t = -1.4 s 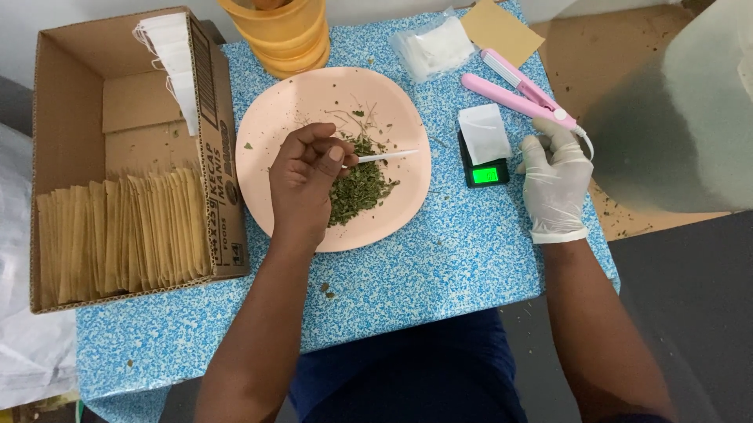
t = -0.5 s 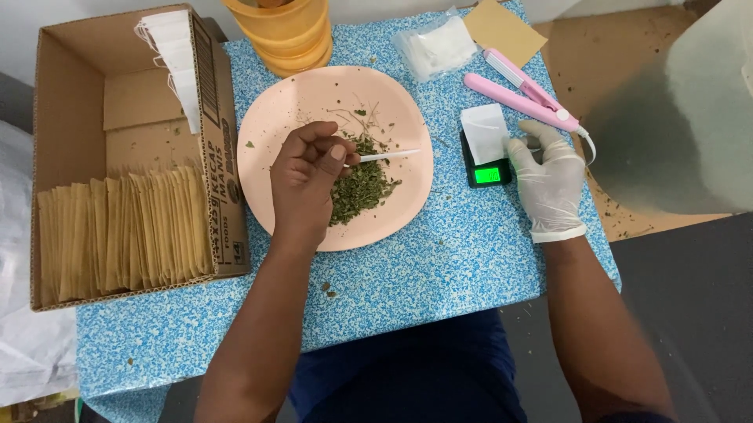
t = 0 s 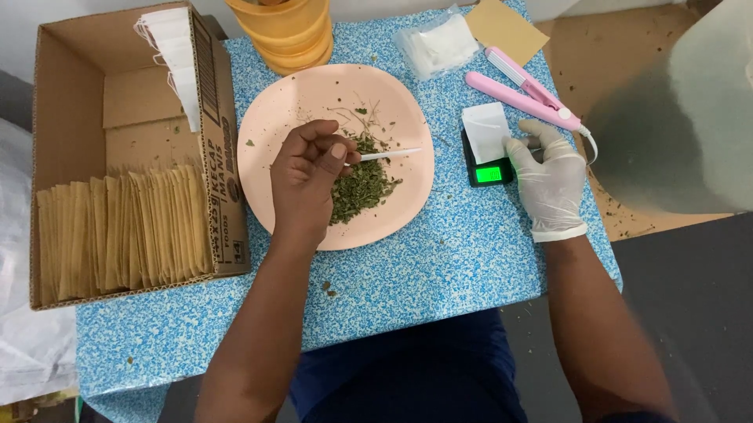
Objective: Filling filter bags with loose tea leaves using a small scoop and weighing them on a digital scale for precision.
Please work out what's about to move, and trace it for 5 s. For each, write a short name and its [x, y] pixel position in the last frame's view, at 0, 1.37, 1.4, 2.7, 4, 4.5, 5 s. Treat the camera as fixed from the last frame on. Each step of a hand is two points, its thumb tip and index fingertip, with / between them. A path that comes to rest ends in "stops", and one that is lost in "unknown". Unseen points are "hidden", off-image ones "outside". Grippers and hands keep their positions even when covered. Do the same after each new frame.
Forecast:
white filter bag: [487, 132] [450, 127] [439, 128] [314, 147] [344, 163] [346, 170] [346, 170]
white plastic spoon: [371, 156] [364, 160] [364, 160] [360, 158] [381, 124] stops
left hand: [338, 145]/[335, 126] [348, 150]/[345, 126] [348, 150]/[345, 125] [299, 135]/[292, 121] [333, 158]/[329, 126] [337, 161]/[337, 129] [334, 160]/[336, 128]
right hand: [512, 141]/[523, 124] [466, 145]/[487, 117] [453, 146]/[474, 116] [369, 166]/[373, 152] [413, 114]/[414, 108] [407, 109]/[412, 114] [409, 114]/[409, 116]

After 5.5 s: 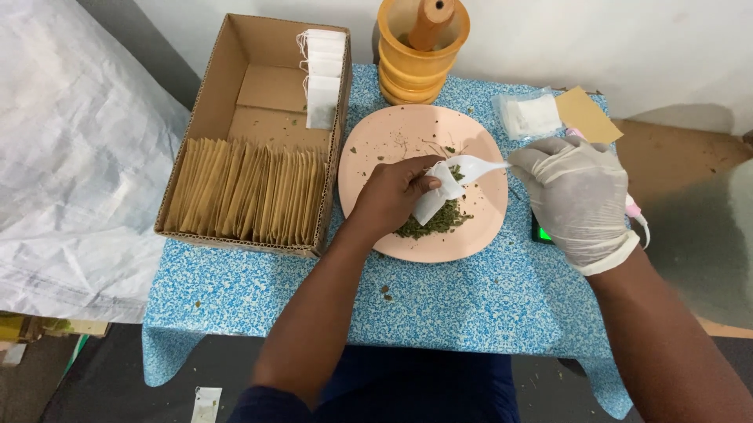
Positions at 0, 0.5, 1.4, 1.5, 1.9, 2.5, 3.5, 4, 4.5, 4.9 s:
white filter bag: [437, 194] [436, 193] [437, 190] [437, 191] [436, 189] [425, 163] [443, 155] [444, 162] [443, 170] [439, 181]
white plastic spoon: [484, 167] [486, 167] [485, 164] [486, 164] [492, 158] [456, 183] [447, 190] [450, 191] [455, 193] [460, 195]
left hand: [433, 181]/[439, 158] [433, 180]/[438, 159] [433, 178]/[438, 157] [433, 178]/[438, 157] [431, 177]/[437, 156] [411, 146]/[418, 133] [436, 157]/[435, 132] [443, 176]/[444, 151] [435, 165]/[441, 150] [440, 174]/[441, 157]
right hand: [517, 157]/[516, 170] [513, 163]/[513, 166] [511, 167]/[510, 159] [513, 170]/[512, 161] [520, 166]/[518, 155] [473, 188]/[472, 183] [464, 147]/[467, 143] [467, 154]/[468, 149] [463, 160]/[466, 156] [453, 167]/[457, 162]

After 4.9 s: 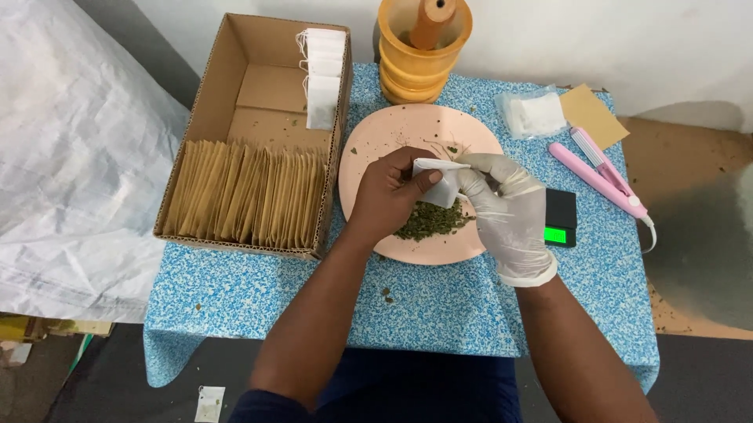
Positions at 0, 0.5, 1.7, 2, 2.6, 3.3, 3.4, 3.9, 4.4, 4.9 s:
white filter bag: [439, 182] [445, 179] [447, 186] [446, 190] [446, 188] [445, 188] [444, 187] [445, 185] [443, 186] [455, 195]
white plastic spoon: [460, 196] [465, 197] hidden hidden [469, 198] [468, 197] [468, 196] [470, 195] [468, 194] [479, 193]
left hand: [440, 175]/[440, 157] [447, 184]/[442, 165] [444, 175]/[447, 169] [443, 172]/[445, 171] [441, 175]/[443, 170] [440, 177]/[441, 170] [441, 177]/[441, 168] [439, 174]/[440, 168] [437, 176]/[435, 169] [446, 182]/[443, 174]
right hand: [453, 168]/[457, 163] [460, 165]/[466, 161] [464, 172]/[468, 173] [467, 177]/[471, 172] [553, 195]/[550, 189] [561, 216]/[556, 211] [555, 206]/[552, 199] [561, 206]/[560, 203] [573, 208]/[571, 203] [633, 203]/[636, 193]

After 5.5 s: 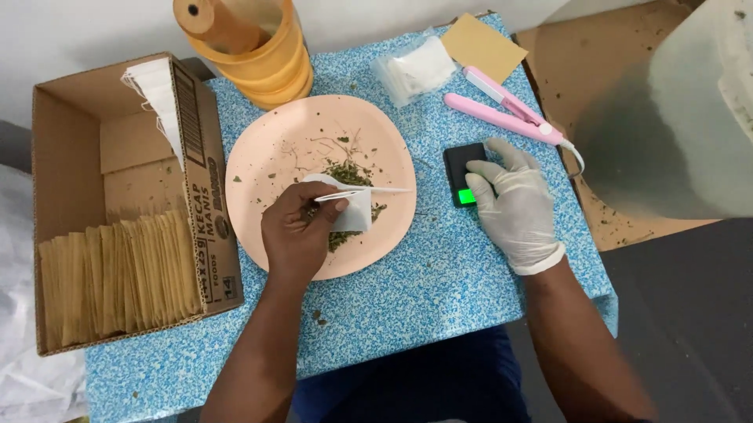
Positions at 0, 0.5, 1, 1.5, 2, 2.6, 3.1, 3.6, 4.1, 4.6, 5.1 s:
white filter bag: [351, 208] [350, 207] [347, 206] [347, 205] [347, 205] [347, 205] [350, 207] [350, 207] [361, 199] [457, 151] [464, 155]
left hand: [341, 200]/[333, 192] [342, 199]/[332, 189] [338, 197]/[330, 188] [336, 195]/[328, 189] [338, 196]/[328, 186] [339, 196]/[331, 188] [339, 199]/[331, 189] [346, 199]/[334, 183] [349, 201]/[334, 173] stops
right hand: [472, 174]/[470, 166] [472, 166]/[471, 167] [471, 164]/[473, 170] [526, 145]/[510, 134] [511, 177]/[488, 179] [501, 175]/[488, 185] [510, 173]/[495, 172] [371, 215]/[380, 176] [375, 204]/[383, 168] [472, 154]/[482, 119] [477, 157]/[491, 121]

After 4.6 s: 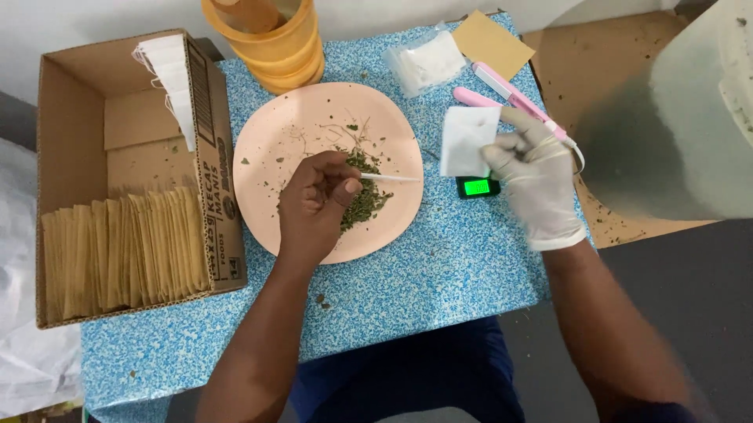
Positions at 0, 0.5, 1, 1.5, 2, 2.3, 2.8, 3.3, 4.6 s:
right hand: [483, 145]/[493, 111] [486, 149]/[501, 115] [487, 145]/[499, 113] [503, 137]/[511, 116] [516, 138]/[521, 120] stops

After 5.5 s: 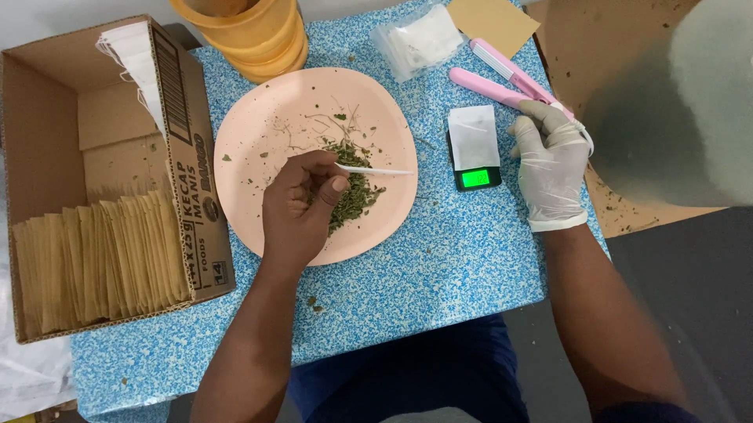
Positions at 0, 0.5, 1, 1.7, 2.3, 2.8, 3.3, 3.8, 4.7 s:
right hand: [518, 121]/[519, 100] [519, 121]/[518, 101] [517, 119]/[518, 100] [518, 119]/[518, 101] [518, 120]/[516, 102] [516, 119]/[515, 103] [518, 121]/[516, 103] [515, 120]/[515, 103] [497, 117]/[497, 95]

